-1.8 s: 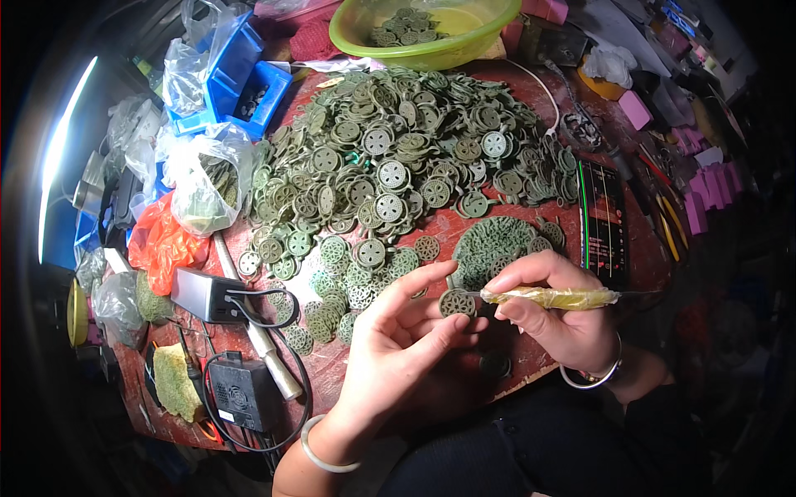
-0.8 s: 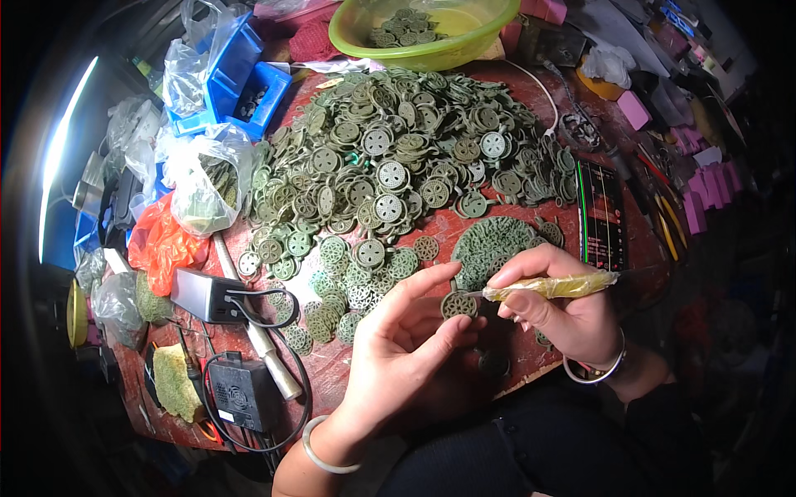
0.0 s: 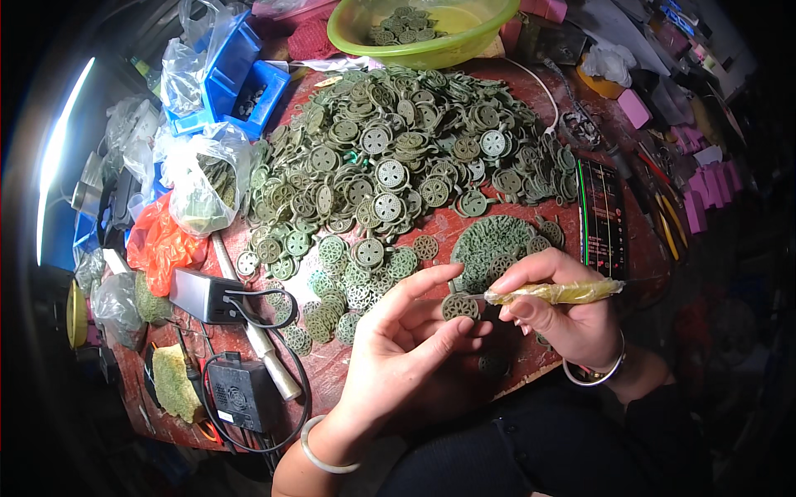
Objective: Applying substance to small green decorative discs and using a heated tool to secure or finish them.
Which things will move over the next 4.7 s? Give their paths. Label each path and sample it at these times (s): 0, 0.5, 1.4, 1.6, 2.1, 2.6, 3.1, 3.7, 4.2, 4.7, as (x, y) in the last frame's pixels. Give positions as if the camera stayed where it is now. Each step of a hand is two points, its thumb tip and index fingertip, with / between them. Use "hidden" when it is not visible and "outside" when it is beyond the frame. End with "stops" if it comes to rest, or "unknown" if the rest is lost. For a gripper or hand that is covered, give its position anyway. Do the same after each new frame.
yellow tape-wrapped craft knife: (557, 293) (559, 304) (559, 306) (556, 315) (556, 332) (551, 347) (573, 319) (563, 281) stops
left hand: (460, 324)/(455, 267) (461, 325)/(453, 268) (462, 320)/(455, 267) (461, 318)/(454, 269) (460, 320)/(456, 271) (450, 311)/(455, 270) (447, 306)/(453, 267) (451, 309)/(454, 266) stops
right hand: (513, 307)/(502, 286) (510, 316)/(504, 291) (508, 318)/(503, 293) (502, 325)/(501, 295) (498, 332)/(499, 303) (495, 340)/(496, 312) (521, 316)/(527, 289) (531, 286)/(521, 275) stops

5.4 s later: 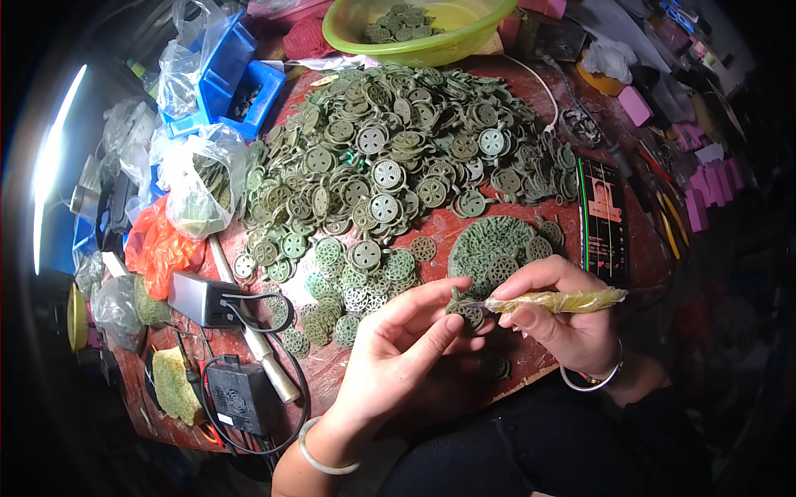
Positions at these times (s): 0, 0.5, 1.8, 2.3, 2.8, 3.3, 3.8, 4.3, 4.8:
green perforated disc with stem: (466, 316) (468, 317) (466, 317) (442, 320) (451, 320) (468, 328) stops
yellow tape-wrapped craft knife: (557, 301) (559, 301) (587, 292) (661, 193) (648, 195) (616, 335) (615, 332) (613, 339) (595, 345)
soldering iron: (614, 149) (614, 149) (614, 149) (614, 151) (624, 142) (586, 315) (585, 306) (581, 319) (554, 330)
left hand: (453, 318)/(462, 279) (451, 320)/(465, 285) (454, 320)/(466, 295) (430, 314)/(441, 299) (439, 321)/(448, 303) (458, 333)/(469, 310) (460, 335)/(469, 314) (460, 329)/(471, 311) (457, 326)/(472, 312)
right hand: (515, 317)/(507, 295) (518, 313)/(508, 292) (558, 299)/(545, 275) (643, 172)/(652, 171) (636, 172)/(647, 168) (578, 331)/(600, 310) (581, 322)/(602, 307) (575, 332)/(597, 315) (556, 348)/(576, 324)

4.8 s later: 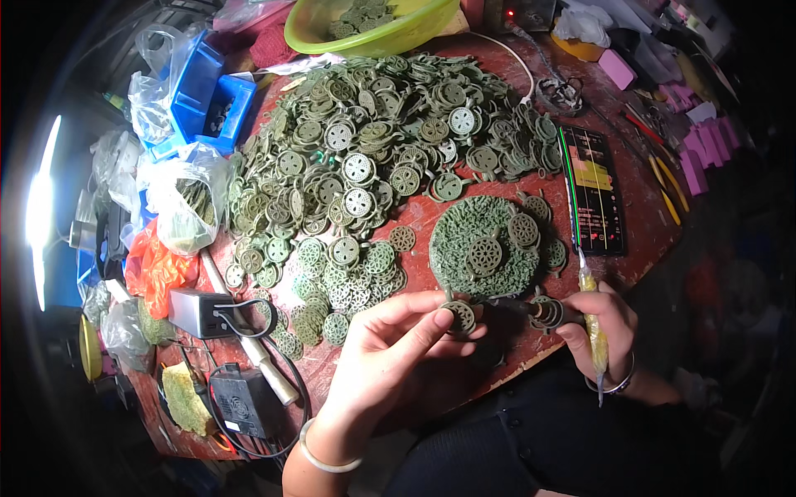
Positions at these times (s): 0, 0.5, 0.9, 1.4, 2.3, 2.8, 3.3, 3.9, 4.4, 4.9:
yellow tape-wrapped craft knife: (593, 324) (595, 326) (589, 327) (589, 328) (588, 328) (587, 328) (587, 328) (590, 328) (599, 321) (607, 315)
soldering iron: (544, 312) (544, 311) (538, 314) (539, 317) (536, 318) (535, 318) (535, 318) (537, 318) (550, 309) (562, 299)

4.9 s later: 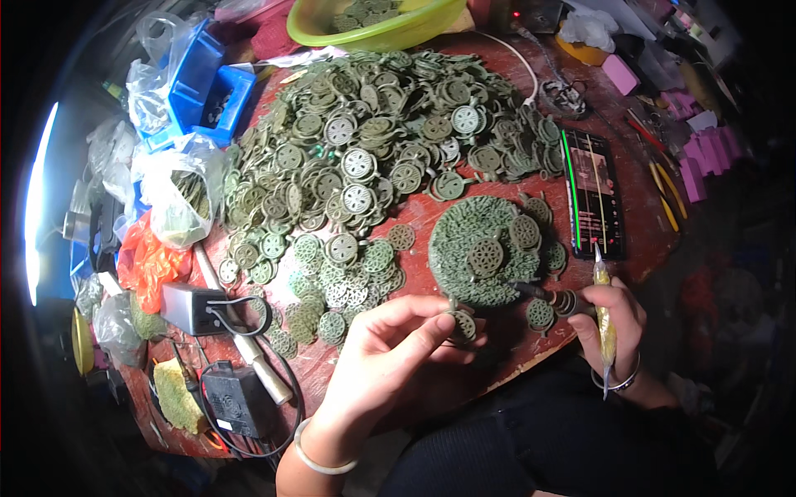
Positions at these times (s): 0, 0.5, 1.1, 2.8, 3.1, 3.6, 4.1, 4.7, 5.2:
green perforated disc with stem: (460, 326) (457, 326) (456, 326) (454, 307) (451, 308) hidden hidden hidden (453, 310)
yellow tape-wrapped craft knife: (604, 318) (610, 314) (611, 315) (593, 332) stops
soldering iron: (561, 302) (568, 292) (567, 291) (544, 322) stops
left hand: (447, 319)/(462, 311) (444, 320)/(458, 313) (444, 321)/(458, 312) (444, 320)/(454, 289) (446, 318)/(455, 293) unknown
right hand: (562, 317)/(586, 295) (572, 307)/(595, 288) (574, 307)/(595, 289) (545, 338)/(568, 310) stops

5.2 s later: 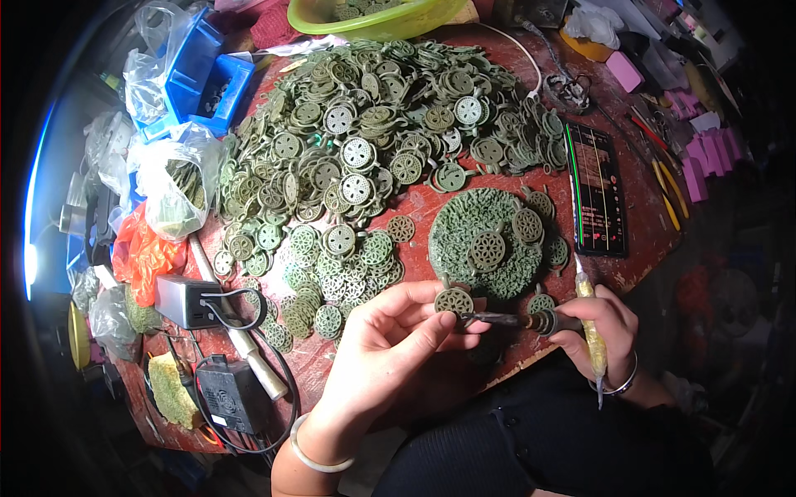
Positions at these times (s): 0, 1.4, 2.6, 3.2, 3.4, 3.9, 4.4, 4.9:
green perforated disc with stem: (454, 304) (460, 313) hidden (463, 315) (463, 315) (464, 316) (455, 326) (455, 327)
yellow tape-wrapped craft knife: (592, 331) (604, 318) hidden (593, 321) (590, 321) (594, 324) (598, 319) (600, 319)
soldering iron: (541, 322) (560, 307) hidden (542, 310) (539, 310) (542, 311) (552, 308) (556, 307)
right hand: (545, 335)/(568, 308) (560, 321)/(584, 299) unknown

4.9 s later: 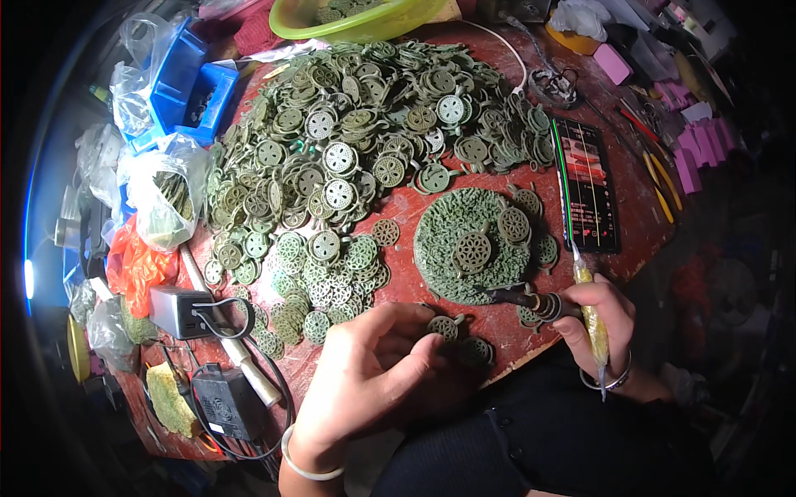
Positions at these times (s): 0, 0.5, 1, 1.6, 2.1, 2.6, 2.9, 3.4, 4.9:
yellow tape-wrapped craft knife: (592, 317) (590, 317) (592, 317) (559, 347) (535, 356) (534, 355) (576, 353) (562, 354) (593, 331)
soldering iron: (546, 306) (545, 306) (545, 305) (500, 349) (474, 353) (474, 351) (511, 347) (496, 356) (544, 328)
left hand: (433, 342)/(429, 324) (413, 328)/(400, 318) (467, 379)/(474, 335) (466, 450)/(451, 442) (459, 453)/(443, 441) (457, 453)/(442, 438) (476, 420)/(486, 402) (461, 357)/(470, 338) (457, 349)/(460, 352)
right hand: (546, 323)/(569, 298) (544, 323)/(568, 298) (545, 321)/(569, 297) (516, 369)/(529, 332) (507, 367)/(510, 343) (505, 366)/(512, 343) (525, 369)/(543, 336) (512, 373)/(530, 341) (547, 339)/(569, 313)

